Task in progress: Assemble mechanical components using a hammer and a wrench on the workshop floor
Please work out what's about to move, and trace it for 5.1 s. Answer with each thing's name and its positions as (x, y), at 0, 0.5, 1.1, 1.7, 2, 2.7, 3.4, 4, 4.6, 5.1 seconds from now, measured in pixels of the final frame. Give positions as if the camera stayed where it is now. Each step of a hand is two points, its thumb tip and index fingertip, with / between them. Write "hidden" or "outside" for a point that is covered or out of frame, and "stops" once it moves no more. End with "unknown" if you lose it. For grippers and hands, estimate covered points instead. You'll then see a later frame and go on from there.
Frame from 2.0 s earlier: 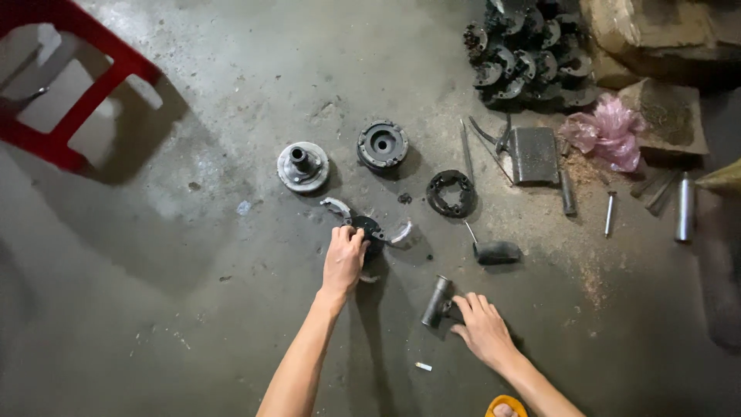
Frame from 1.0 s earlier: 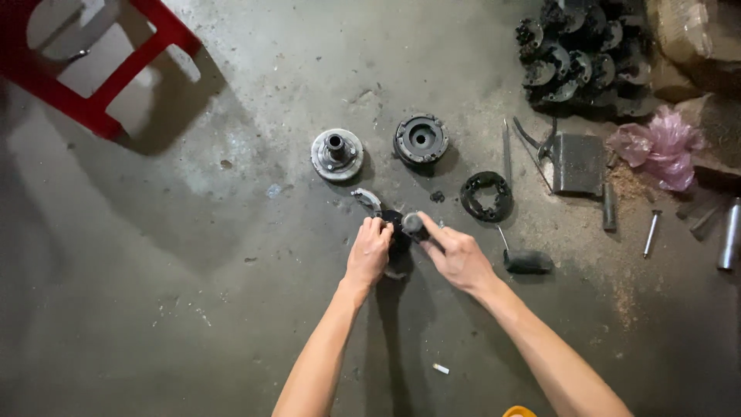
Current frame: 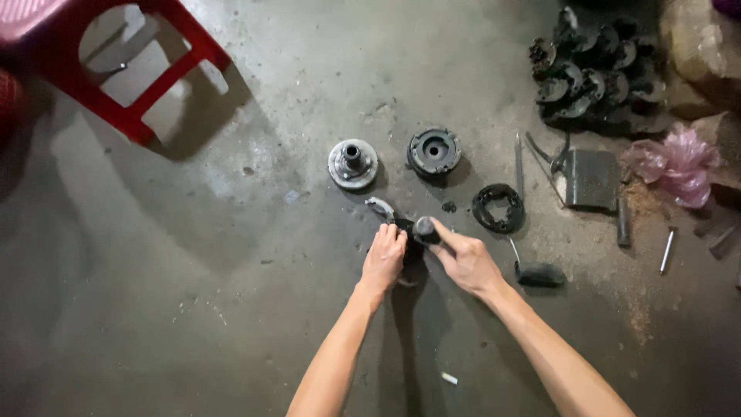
steel-headed hammer: (427, 233) (436, 231) (441, 222) (469, 312) (472, 321) stops
right hand: (436, 248)/(432, 218) (434, 247)/(435, 218) (439, 244)/(443, 219) (469, 329)/(460, 304) (472, 282)/(472, 266) (413, 230)/(416, 228) (472, 248)/(475, 220) (426, 220)/(437, 211) (431, 233)/(424, 211) (409, 227)/(420, 216)

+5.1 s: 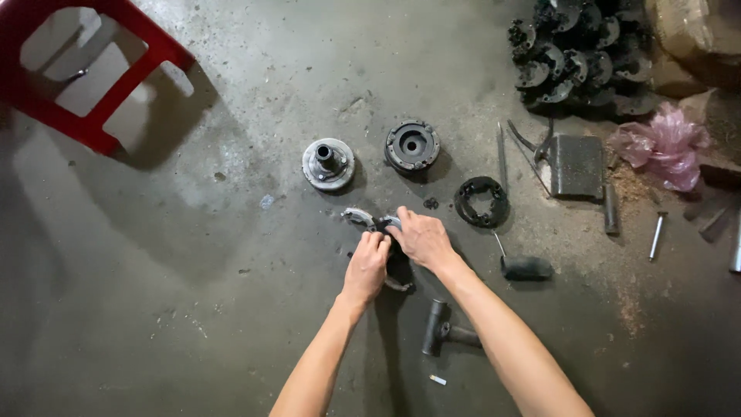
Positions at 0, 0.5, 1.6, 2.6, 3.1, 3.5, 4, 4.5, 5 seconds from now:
clutch assembly with three curved shoes: (391, 244) (392, 244) (394, 241) (389, 230) (391, 226) (387, 234) (388, 235) (390, 239) (386, 244)
left hand: (391, 255)/(389, 238) (385, 251)/(389, 235) (388, 252)/(390, 229) (346, 228)/(341, 218) (390, 241)/(377, 201) (388, 250)/(371, 214) (388, 250)/(371, 215) (390, 252)/(376, 213) (356, 254)/(381, 218)
right hand: (392, 229)/(403, 217) (395, 231)/(391, 224) (423, 236)/(417, 204) (349, 259)/(357, 251) (413, 285)/(410, 277) (404, 233)/(405, 229) (417, 227)/(417, 215) (424, 233)/(421, 211) (436, 185)/(439, 179)

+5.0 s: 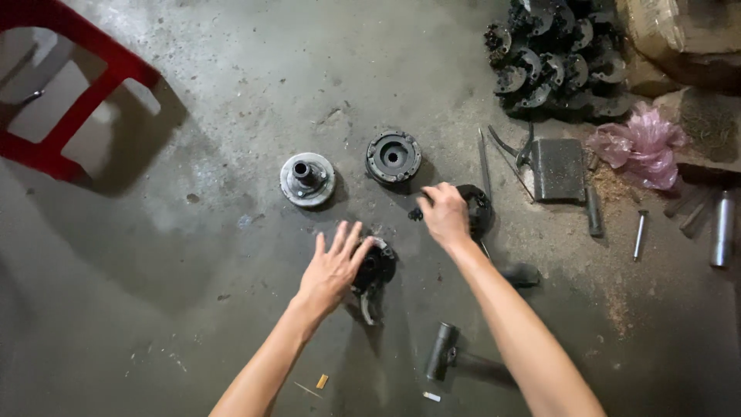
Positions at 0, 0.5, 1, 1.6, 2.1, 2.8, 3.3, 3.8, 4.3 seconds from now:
clutch assembly with three curved shoes: (372, 264) (374, 253) (376, 257) (376, 256) (376, 254) (376, 252) (374, 253) (375, 252) (401, 274)
left hand: (341, 277)/(365, 238) (376, 292)/(353, 236) (377, 289)/(355, 240) (379, 289)/(355, 239) (380, 291)/(356, 237) (381, 289)/(357, 238) (373, 284)/(356, 236) (380, 292)/(356, 232) (414, 316)/(375, 236)
right hand: (420, 199)/(423, 193) (412, 230)/(407, 222) (392, 253)/(391, 248) (393, 284)/(392, 240) (401, 246)/(404, 237) (390, 248)/(390, 242) (410, 249)/(404, 219) (400, 243)/(399, 235) (419, 264)/(402, 241)

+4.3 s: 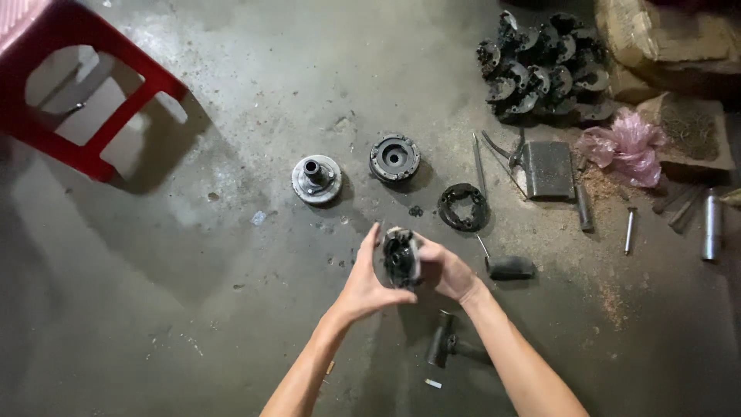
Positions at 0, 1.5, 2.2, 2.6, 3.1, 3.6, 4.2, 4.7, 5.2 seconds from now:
clutch assembly with three curved shoes: (401, 258) (383, 258) (384, 255) (374, 250) (365, 247) (368, 247) stops
left hand: (413, 295)/(377, 224) (371, 238)/(381, 254) (393, 285)/(379, 227) (371, 278)/(381, 226) (367, 276)/(337, 232) (373, 274)/(345, 235) stops
right hand: (417, 248)/(402, 229) (383, 297)/(387, 225) (392, 271)/(406, 230) (433, 219)/(433, 212) (415, 213)/(418, 211) (360, 224)/(361, 221) (364, 230)/(364, 221) (415, 208)/(416, 204) (393, 248)/(396, 242)

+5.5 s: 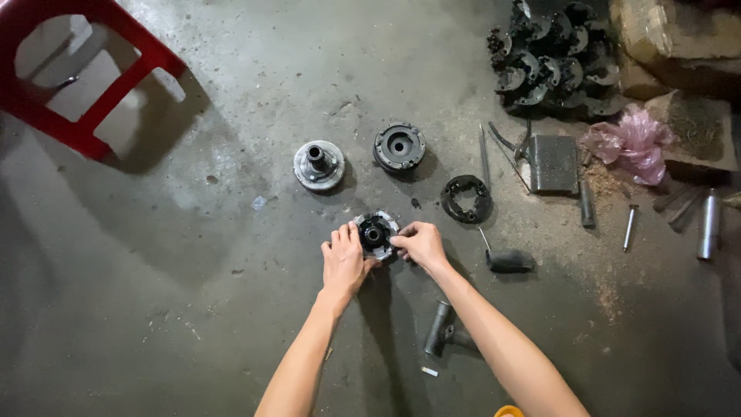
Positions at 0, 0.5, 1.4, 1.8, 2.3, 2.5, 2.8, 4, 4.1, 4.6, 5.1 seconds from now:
dark-handled pliers: (516, 146) (516, 146) (516, 146) (516, 146) (516, 146) (516, 146) (516, 146) (539, 140) (543, 160) (442, 185) (408, 218)
left hand: (377, 266)/(351, 226) (379, 267)/(352, 224) (377, 264)/(352, 223) (379, 262)/(353, 224) (378, 266)/(355, 222) (392, 229)/(390, 213) (411, 197)/(415, 196) (427, 189)/(431, 182) (427, 191)/(432, 179) (395, 210)/(395, 204) (391, 236)/(392, 231)
right hand: (393, 241)/(402, 238) (407, 221)/(411, 218) (361, 250)/(361, 247) (361, 250)/(362, 245) (377, 248)/(376, 242) (436, 257)/(441, 251) (467, 260)/(466, 257) (519, 163)/(532, 145) (520, 181)/(548, 147) (434, 196)/(440, 201) (413, 223)/(406, 217)

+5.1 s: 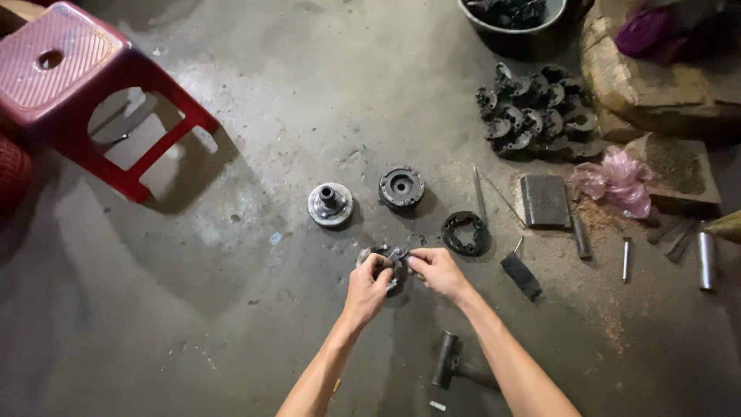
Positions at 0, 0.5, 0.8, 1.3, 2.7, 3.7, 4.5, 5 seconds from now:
dark-handled pliers: (408, 256) (461, 222) (400, 276) (387, 280) (402, 289) (399, 286) (402, 280) (405, 292)
left hand: (391, 272)/(392, 267) (377, 264)/(376, 256) (364, 265)/(362, 255) (373, 271)/(367, 254) (385, 274)/(384, 274) (385, 279)/(386, 282) (377, 274)/(378, 275) (370, 245)/(367, 250)
right hand: (412, 260)/(406, 255) (443, 219)/(450, 213) (400, 265)/(398, 283) (389, 286)/(396, 307) (394, 277)/(394, 282) (392, 279)/(395, 288) (396, 274)/(397, 288) (406, 290)/(401, 294)

